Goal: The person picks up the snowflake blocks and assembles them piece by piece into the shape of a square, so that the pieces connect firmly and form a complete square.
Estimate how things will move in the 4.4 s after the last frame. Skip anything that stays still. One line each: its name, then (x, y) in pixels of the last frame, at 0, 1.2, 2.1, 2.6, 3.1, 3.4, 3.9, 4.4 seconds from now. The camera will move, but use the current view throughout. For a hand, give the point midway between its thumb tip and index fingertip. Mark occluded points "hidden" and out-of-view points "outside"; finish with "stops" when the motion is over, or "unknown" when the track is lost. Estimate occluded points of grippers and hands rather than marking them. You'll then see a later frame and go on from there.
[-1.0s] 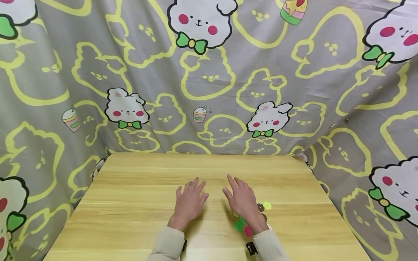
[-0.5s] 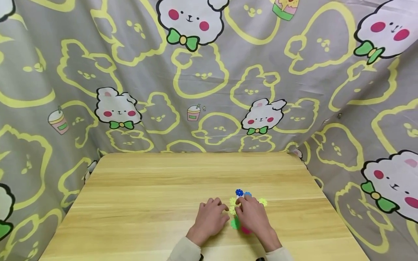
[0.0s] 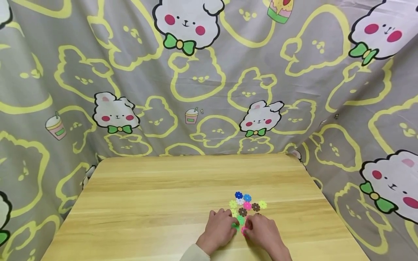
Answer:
light green snowflake block: (234, 226) (228, 231) (203, 218) (200, 221) stops
pink snowflake block: (244, 231) (243, 229) (220, 215) (211, 218) (209, 219) (208, 220) stops
left hand: (239, 231) (231, 236) (203, 217) (200, 218) stops
right hand: (247, 233) (242, 235) (217, 218) (207, 222) (205, 224) (206, 224) (205, 226) (203, 224)

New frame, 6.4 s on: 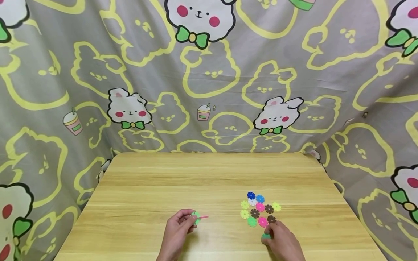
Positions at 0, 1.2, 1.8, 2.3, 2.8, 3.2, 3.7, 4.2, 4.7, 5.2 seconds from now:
teal green snowflake block: (266, 236) (227, 216) (216, 217) (215, 218) (217, 216) (216, 217) (215, 218) (213, 216) (212, 217) (210, 217)
left hand: (196, 216) (198, 217) (199, 218) (199, 219) (200, 220) (200, 220) (200, 221) (199, 219) (206, 217) (210, 219)
right hand: (265, 241) (226, 219) (214, 218) stops

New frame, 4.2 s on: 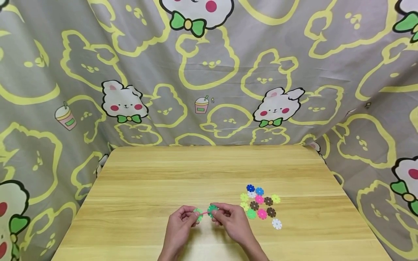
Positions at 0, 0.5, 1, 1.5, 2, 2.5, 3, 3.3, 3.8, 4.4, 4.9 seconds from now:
light green snowflake block: (251, 214) (251, 214) (251, 214) (251, 213) (251, 212) (251, 214) (248, 216) (242, 210) (229, 207) (219, 210) (218, 211)
left hand: (198, 213) (206, 211) (209, 213) (207, 211) (207, 211) (207, 211) stops
right hand: (211, 211) (212, 212) (214, 212) (240, 210) (251, 213) (251, 216) (246, 220) (238, 213) (228, 212) (217, 215) (216, 217)

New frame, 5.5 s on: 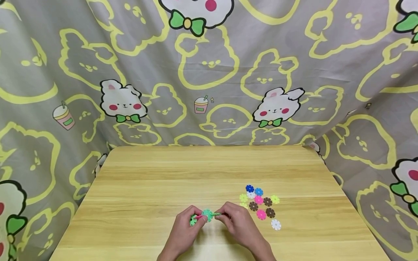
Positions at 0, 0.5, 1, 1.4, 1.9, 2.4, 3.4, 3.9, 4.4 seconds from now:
pink snowflake block: (261, 215) (261, 215) (261, 215) (261, 215) (261, 215) (261, 213) (239, 207) (222, 211) (221, 213)
right hand: (216, 220) (216, 221) (215, 219) (235, 212) (256, 212) (259, 214) (237, 207) (220, 211) (219, 213)

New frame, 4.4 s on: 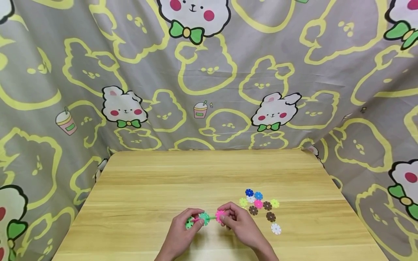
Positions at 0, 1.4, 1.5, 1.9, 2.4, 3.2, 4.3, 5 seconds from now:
light green snowflake block: (189, 223) (191, 228) (197, 240) (203, 251) (193, 248) (191, 245) (192, 249) (194, 251)
pink snowflake block: (197, 220) (197, 223) (202, 232) (204, 247) (193, 241) (191, 237) (192, 240) (194, 241)
teal green snowflake block: (204, 218) (204, 218) (207, 223) (206, 237) (195, 230) (192, 227) (194, 230) (197, 231)
light green snowflake block: (212, 217) (211, 213) (211, 216) (207, 228) (196, 220) (193, 217) (194, 220) (196, 221)
pink snowflake block: (220, 216) (217, 209) (215, 210) (208, 219) (196, 213) (194, 209) (195, 211) (198, 213)
white snowflake block: (276, 229) (276, 229) (276, 229) (276, 229) hidden hidden (215, 208) (208, 212)
left hand: (205, 218) (206, 221) (206, 220) (210, 224) (196, 215) (193, 212) (194, 215) (197, 217)
right hand: (219, 217) (216, 209) (215, 209) (207, 215) (245, 211) (273, 226) (212, 211) (206, 216)

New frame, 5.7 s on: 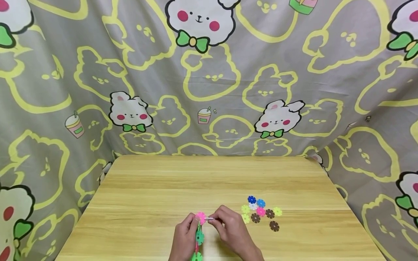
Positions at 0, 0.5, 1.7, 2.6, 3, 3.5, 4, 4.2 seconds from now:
yellow snowflake block: (246, 218) (246, 218) (246, 218) (246, 218) (245, 218) (243, 215) (227, 212) (222, 214)
left hand: (200, 223) (202, 225) (197, 216) stops
right hand: (208, 224) (209, 224) (226, 215) (250, 222) (247, 223) (242, 218) (226, 214) (221, 215)

